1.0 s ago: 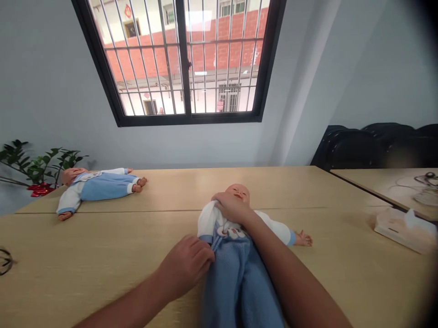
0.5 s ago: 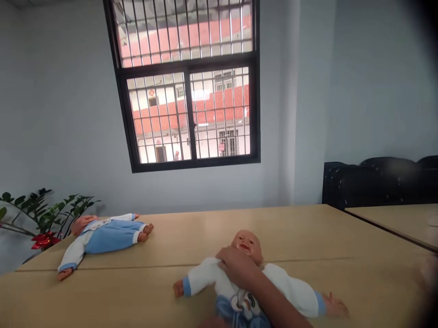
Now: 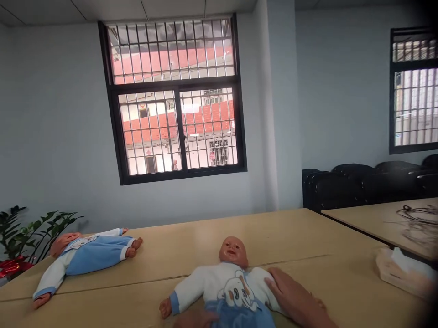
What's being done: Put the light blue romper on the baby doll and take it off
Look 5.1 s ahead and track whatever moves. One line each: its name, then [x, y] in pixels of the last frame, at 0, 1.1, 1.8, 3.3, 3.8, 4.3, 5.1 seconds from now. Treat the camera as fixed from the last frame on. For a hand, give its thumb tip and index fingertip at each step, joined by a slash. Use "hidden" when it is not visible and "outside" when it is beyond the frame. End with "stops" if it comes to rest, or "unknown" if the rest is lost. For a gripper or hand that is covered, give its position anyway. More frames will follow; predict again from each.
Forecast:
light blue romper with elephant bib: [238, 308] outside [236, 321] hidden hidden outside outside
baby doll in white top: [234, 296] [238, 312] [228, 294] [223, 293] [222, 307] [203, 327] [203, 327]
left hand: [218, 325]/[224, 322] [258, 293]/[252, 289] [231, 265]/[226, 263] [221, 269]/[225, 268] [237, 315]/[234, 286] outside [147, 268]/[163, 275]
right hand: [266, 275]/[267, 281] [267, 292]/[271, 303] [271, 302]/[274, 307] unknown

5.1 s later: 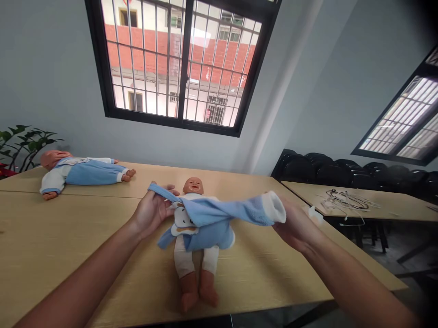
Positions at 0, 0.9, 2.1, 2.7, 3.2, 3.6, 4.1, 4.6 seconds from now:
light blue romper with elephant bib: [209, 221] [207, 246] [201, 250] [198, 249] [196, 247] [205, 246] [203, 245] [196, 238]
left hand: [162, 181]/[173, 188] [212, 201]/[213, 194] [191, 221]/[191, 213] [189, 218]/[193, 214] [188, 213]/[191, 222] [194, 228]/[195, 230] [185, 249]/[196, 237] [181, 230]/[192, 230]

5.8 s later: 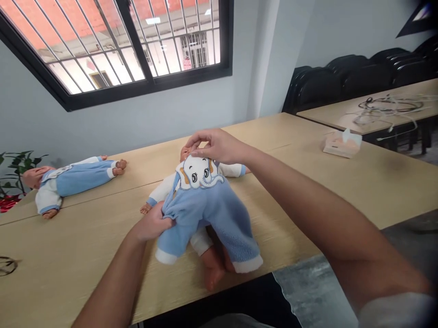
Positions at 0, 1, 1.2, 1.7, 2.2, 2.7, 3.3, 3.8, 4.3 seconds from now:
light blue romper with elephant bib: [204, 208] [206, 230] [209, 229] [212, 230] [231, 248] [245, 275] [228, 250] [213, 227] [202, 213]
baby doll in white top: [200, 191] [200, 191] [200, 191] [200, 191] [200, 191] [203, 193] [197, 181] [194, 182] [193, 178]
left hand: [175, 220]/[175, 215] [174, 188]/[183, 198] [178, 194]/[192, 203] [189, 225]/[200, 221] [213, 287]/[220, 274] [231, 301]/[220, 286] [227, 289]/[227, 278] [185, 224]/[188, 212] [180, 211]/[180, 216]
right hand: [192, 153]/[187, 149] [185, 227]/[174, 203] [192, 229]/[189, 223] [205, 225]/[197, 226] [196, 200]/[201, 226] [193, 233]/[214, 231] [193, 182]/[192, 190] [191, 205]/[183, 194] [189, 189]/[191, 188]

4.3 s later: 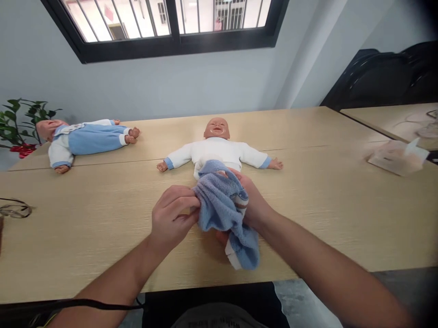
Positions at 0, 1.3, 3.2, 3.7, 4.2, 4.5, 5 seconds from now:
light blue romper with elephant bib: [224, 208] [224, 206] [211, 184] [214, 187] [218, 190] stops
left hand: [198, 200]/[198, 207] [209, 204]/[200, 188] [184, 211]/[176, 218] [225, 163]/[218, 144] [223, 163]/[223, 162] [223, 163]/[228, 159] [229, 169]/[222, 172]
right hand: [213, 177]/[215, 177] [213, 181]/[215, 176] [229, 189]/[221, 188] unknown

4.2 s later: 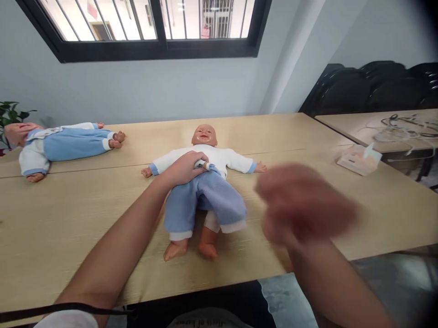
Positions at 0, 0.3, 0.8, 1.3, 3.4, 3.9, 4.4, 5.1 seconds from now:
light blue romper with elephant bib: [204, 193] [205, 195] [203, 195] [203, 203] [207, 207] [209, 213] [210, 212] [208, 208]
left hand: [208, 167]/[208, 166] [208, 168]/[213, 164] [213, 173]/[207, 176] [216, 198]/[217, 187] [208, 210]/[206, 207] [213, 216]/[213, 217] [216, 218]/[216, 221] [208, 211]/[214, 211]

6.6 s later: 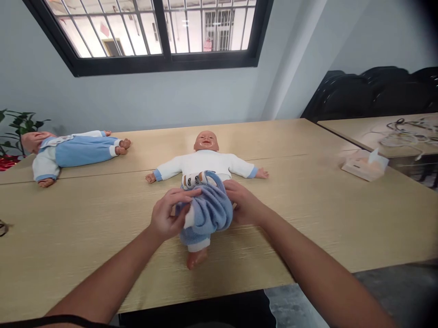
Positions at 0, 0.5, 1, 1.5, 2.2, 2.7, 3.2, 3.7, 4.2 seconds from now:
light blue romper with elephant bib: [207, 208] [208, 206] [209, 203] [212, 195] [215, 193] [217, 193] [219, 200] stops
left hand: [192, 207]/[193, 202] [192, 209]/[198, 201] [212, 223]/[201, 202] [212, 228]/[200, 219] [215, 238]/[214, 239] [223, 242]/[226, 237] [252, 285]/[266, 267] [195, 200]/[196, 195] [193, 196]/[196, 193]
right hand: [218, 213]/[212, 204] [216, 211]/[216, 207] [211, 219]/[203, 205] [235, 176]/[228, 172] [240, 169]/[237, 170] [232, 216]/[232, 214] [256, 226]/[244, 215] [262, 233]/[260, 218] [231, 258]/[226, 245]

